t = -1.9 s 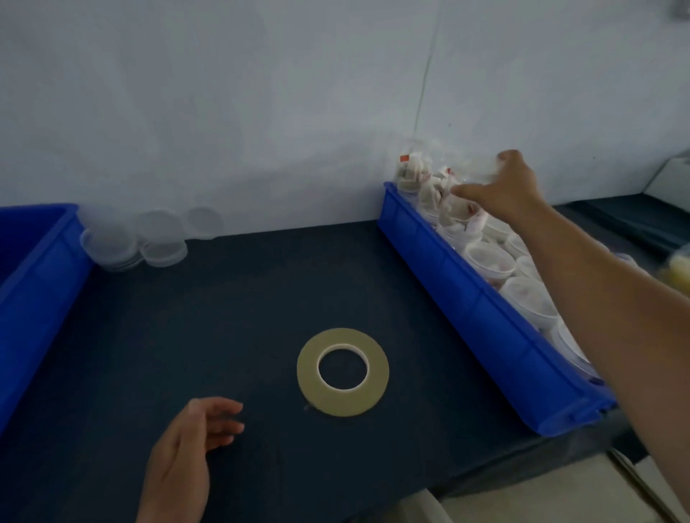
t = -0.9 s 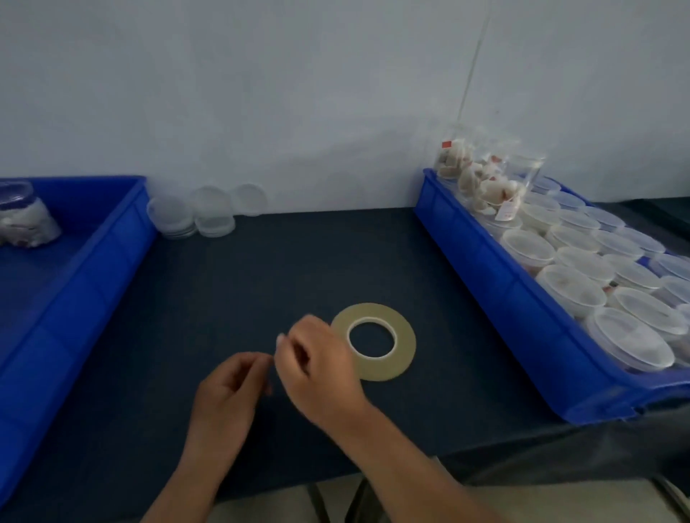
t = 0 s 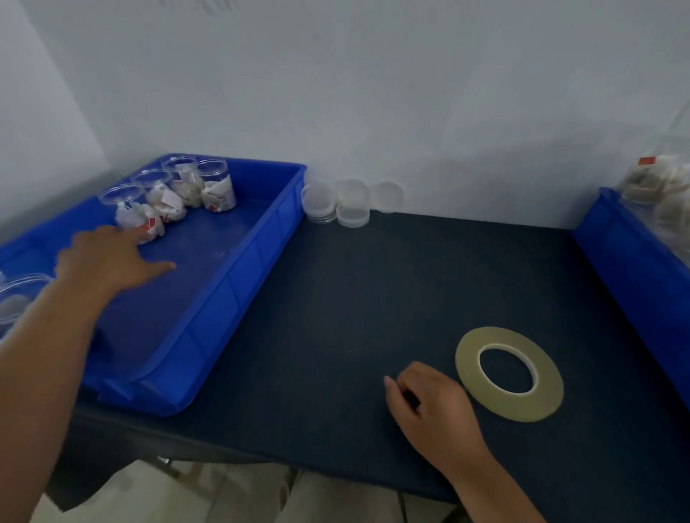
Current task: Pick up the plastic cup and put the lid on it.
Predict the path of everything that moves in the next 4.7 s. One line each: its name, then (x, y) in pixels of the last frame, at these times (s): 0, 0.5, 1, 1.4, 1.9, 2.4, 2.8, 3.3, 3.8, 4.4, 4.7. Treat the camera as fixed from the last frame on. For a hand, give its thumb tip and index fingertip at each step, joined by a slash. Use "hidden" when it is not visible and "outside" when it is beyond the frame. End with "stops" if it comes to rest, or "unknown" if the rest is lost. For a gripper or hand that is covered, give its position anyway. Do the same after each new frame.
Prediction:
clear plastic cup of tea bags with red tags: hidden (56, 328) (87, 291) (254, 274) (300, 301) (304, 303) (403, 329) (406, 338) (406, 338) (412, 339) (422, 337)
clear plastic cup of tea bags with a white label: (19, 300) (19, 300) outside (252, 221) (307, 253) (304, 259) stops
translucent round plastic lid: (354, 212) (354, 212) (354, 212) (354, 212) (354, 212) (354, 212) (354, 212) (359, 203) (365, 193) (403, 297) (419, 307)
left hand: (176, 264)/(137, 236) (93, 293)/(26, 272) (121, 276)/(95, 254) (270, 287)/(288, 229) (313, 310)/(329, 271) (323, 304)/(268, 255) (422, 366)/(387, 276) (368, 233)/(365, 227) (373, 190)/(367, 198) (416, 296)/(409, 261) (426, 302)/(425, 268)
right hand: (388, 380)/(412, 407) (390, 383)/(411, 411) (390, 382)/(411, 411) (391, 381)/(413, 409) (390, 381)/(413, 408) (399, 374)/(419, 404) (430, 389)/(457, 348) (418, 388)/(448, 352) (418, 392)/(442, 352) (397, 366)/(452, 311) (391, 358)/(431, 311)

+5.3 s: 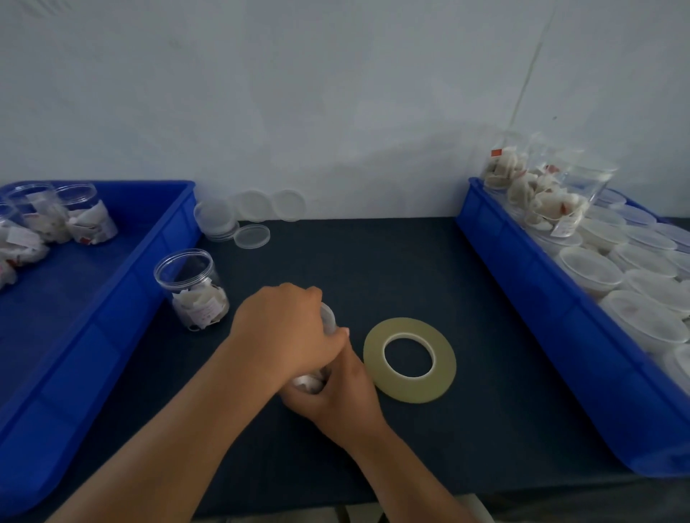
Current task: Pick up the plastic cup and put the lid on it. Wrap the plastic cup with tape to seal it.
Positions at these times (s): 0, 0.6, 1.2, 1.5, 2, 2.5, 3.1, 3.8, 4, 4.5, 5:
clear plastic cup of tea bags with red tags: (313, 361) (324, 366) (315, 378) (321, 384) (321, 385) (319, 377) (303, 357) (296, 353) stops
translucent round plastic lid: (317, 321) (323, 342) (310, 359) (315, 354) (317, 355) (316, 357) (302, 327) (297, 329) stops
yellowish roll of tape: (410, 360) (410, 360) (410, 360) (410, 360) (410, 360) (410, 360) (410, 363) (403, 376) (401, 390) (378, 382) (387, 369)
left hand: (348, 322)/(313, 307) (359, 372)/(345, 321) (361, 370)/(326, 309) (348, 367)/(338, 333) (357, 371)/(333, 321) (353, 390)/(322, 324) (334, 370)/(321, 293) (368, 371)/(372, 356) (366, 380)/(368, 375) (342, 381)/(348, 379) (320, 367)/(267, 320)
right hand: (280, 381)/(303, 349) (287, 388)/(309, 339) (274, 414)/(305, 348) (294, 413)/(318, 351) (286, 412)/(313, 352) (293, 412)/(321, 341) (394, 404)/(400, 369) (384, 418)/(400, 410) (391, 428)/(402, 420) (378, 402)/(360, 385) (388, 383)/(371, 384)

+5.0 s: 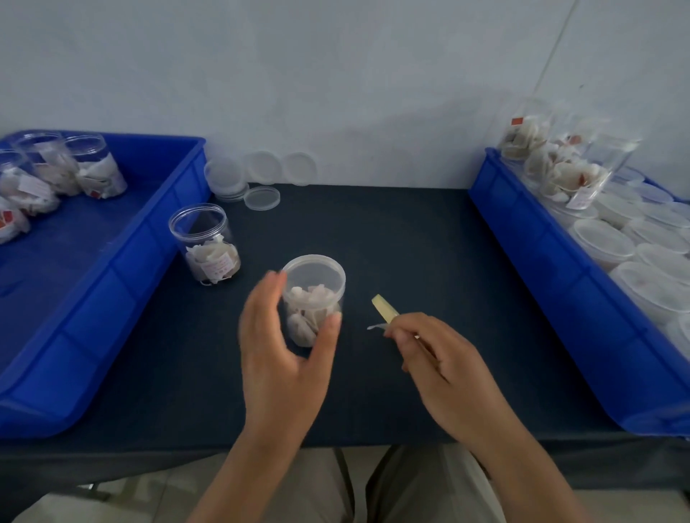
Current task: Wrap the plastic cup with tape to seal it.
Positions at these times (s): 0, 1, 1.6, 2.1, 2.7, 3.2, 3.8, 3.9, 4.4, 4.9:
clear plastic cup of tea bags with red tags: (312, 303) (331, 340) (333, 340) (332, 341) (323, 337) (328, 358) (339, 350) (333, 351) (321, 364) (340, 349)
translucent round plastic lid: (313, 278) (334, 294) (336, 296) (336, 296) (331, 291) (348, 303) (344, 303) (337, 303) (336, 311) (350, 306)
left hand: (335, 316)/(283, 270) (373, 333)/(329, 283) (375, 326)/(328, 283) (350, 312)/(328, 285) (338, 294)/(324, 283) (339, 294)/(344, 293) (334, 294)/(324, 260) (355, 309)/(331, 273) (317, 297)/(328, 291) (326, 299)/(340, 287)
right hand: (400, 333)/(382, 335) (370, 314)/(370, 327) (376, 320)/(370, 324) (372, 316)/(369, 319) (378, 307)/(358, 303) (376, 312)/(359, 284) (365, 321)/(366, 297) (362, 323)/(364, 296) (377, 323)/(359, 301) (370, 322)/(363, 301)

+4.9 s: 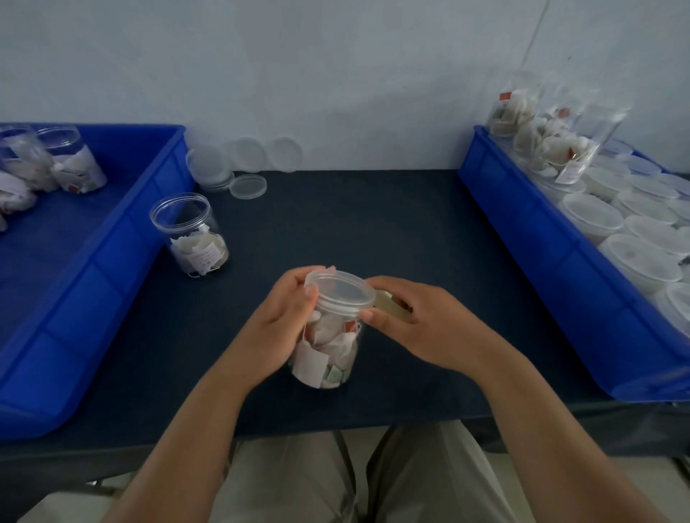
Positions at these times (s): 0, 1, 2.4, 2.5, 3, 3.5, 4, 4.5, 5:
clear plastic cup of tea bags with red tags: (331, 333) (320, 348) (309, 347) (307, 347) (316, 344) (317, 330) (301, 351) (308, 350) (325, 347)
translucent round plastic lid: (340, 290) (330, 300) (316, 303) (312, 301) (325, 304) (319, 300) (301, 305) (314, 307) (322, 316)
yellowish roll of tape: (395, 305) (395, 301) (393, 302) (395, 292) (389, 312) (380, 314) (388, 311) (388, 297) (396, 308)
left hand: (314, 283)/(329, 271) (311, 288)/(323, 271) (322, 306)/(322, 275) (312, 292)/(320, 272) (307, 287)/(323, 267) (355, 349)/(313, 259) (312, 327)/(306, 279) (316, 333)/(314, 266) (356, 354)/(341, 277)
right hand: (360, 305)/(353, 284) (369, 314)/(359, 279) (367, 324)/(359, 287) (371, 321)/(365, 280) (359, 315)/(350, 278) (350, 325)/(348, 287) (367, 316)/(359, 295) (366, 320)/(363, 321) (373, 330)/(366, 330)

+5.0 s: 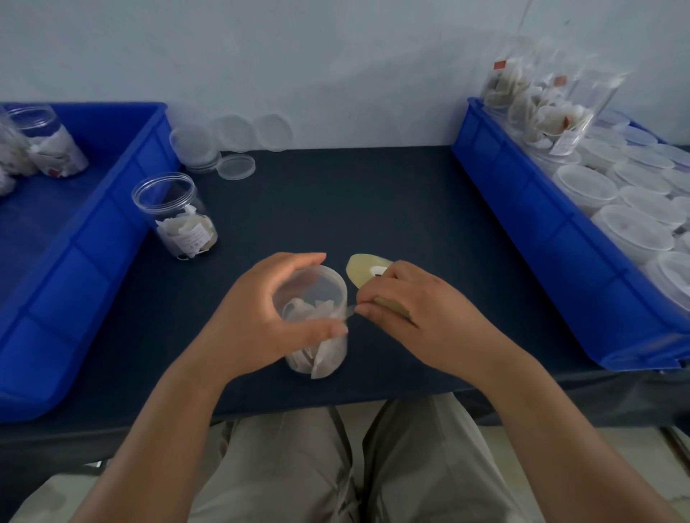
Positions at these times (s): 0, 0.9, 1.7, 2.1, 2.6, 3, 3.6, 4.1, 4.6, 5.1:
clear plastic cup of tea bags with red tags: (314, 324) (319, 315) (311, 307) (310, 305) (298, 305) (295, 310) (289, 309) (287, 314) (281, 314) (362, 240)
translucent round plastic lid: (310, 292) (316, 290) (305, 282) (304, 279) (291, 282) (287, 285) (283, 284) (283, 292) (276, 291) (382, 193)
yellowish roll of tape: (385, 283) (406, 283) (372, 279) (381, 258) (404, 280) (372, 283) (367, 289) stops
left hand: (345, 329)/(330, 253) (345, 318)/(329, 259) (339, 297)/(323, 253) (334, 292)/(318, 252) (318, 304)/(314, 252) (316, 304)/(314, 255) (326, 307)/(302, 233) (270, 246)/(293, 232) (242, 242)/(264, 216) (182, 205)/(217, 207)
right hand: (363, 306)/(356, 306) (358, 293)/(360, 304) (346, 285)/(357, 295) (346, 270)/(353, 279) (361, 288)/(368, 293) (345, 321)/(323, 290) (324, 301)/(328, 275) (316, 310)/(313, 279) (298, 324)/(293, 267) (372, 244)/(387, 193)

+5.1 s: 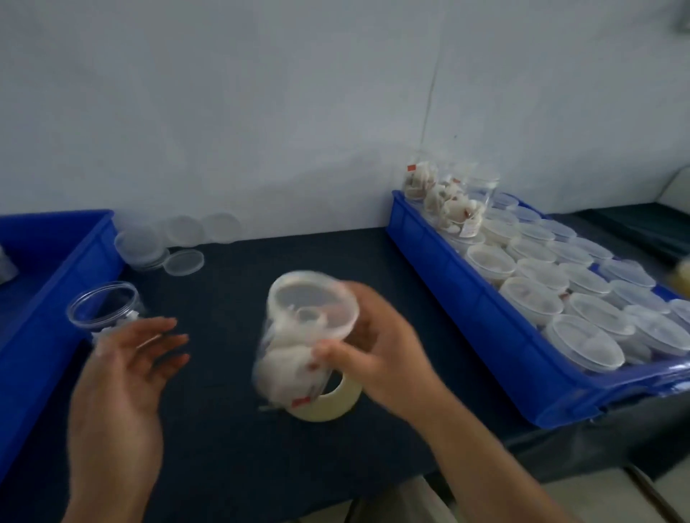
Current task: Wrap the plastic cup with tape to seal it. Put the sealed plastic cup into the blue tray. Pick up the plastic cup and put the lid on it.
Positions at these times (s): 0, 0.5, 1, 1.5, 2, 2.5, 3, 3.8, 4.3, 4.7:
clear plastic cup of tea bags with red tags: (301, 343) (500, 230) (483, 233) stops
clear plastic cup of tea bags with a white label: (110, 318) (110, 318) (110, 318) (110, 318) (110, 318) (116, 326) (218, 349) (266, 396) (258, 393) (251, 396)
translucent round plastic lid: (313, 303) (515, 197) (512, 192) hidden hidden hidden hidden hidden hidden hidden
translucent round plastic lid: (184, 262) (184, 262) (184, 262) (184, 262) (184, 262) (184, 262) (184, 262) (189, 267) (174, 325) (204, 370)
left hand: (120, 333)/(159, 322) (169, 400)/(183, 406) (163, 416)/(179, 416) (41, 437)/(64, 437) outside (130, 340)/(121, 313) (212, 347)/(208, 354) (198, 274)/(185, 286) (203, 356)/(152, 267) (185, 410)/(189, 320)
right hand: (308, 350)/(320, 297) (497, 201)/(532, 202) (494, 202)/(572, 188) (242, 436)/(274, 454) (244, 426)/(269, 445) (248, 420)/(273, 438) (219, 453)/(265, 346) (230, 475)/(242, 382) (229, 456)/(266, 358) (227, 450)/(261, 355)

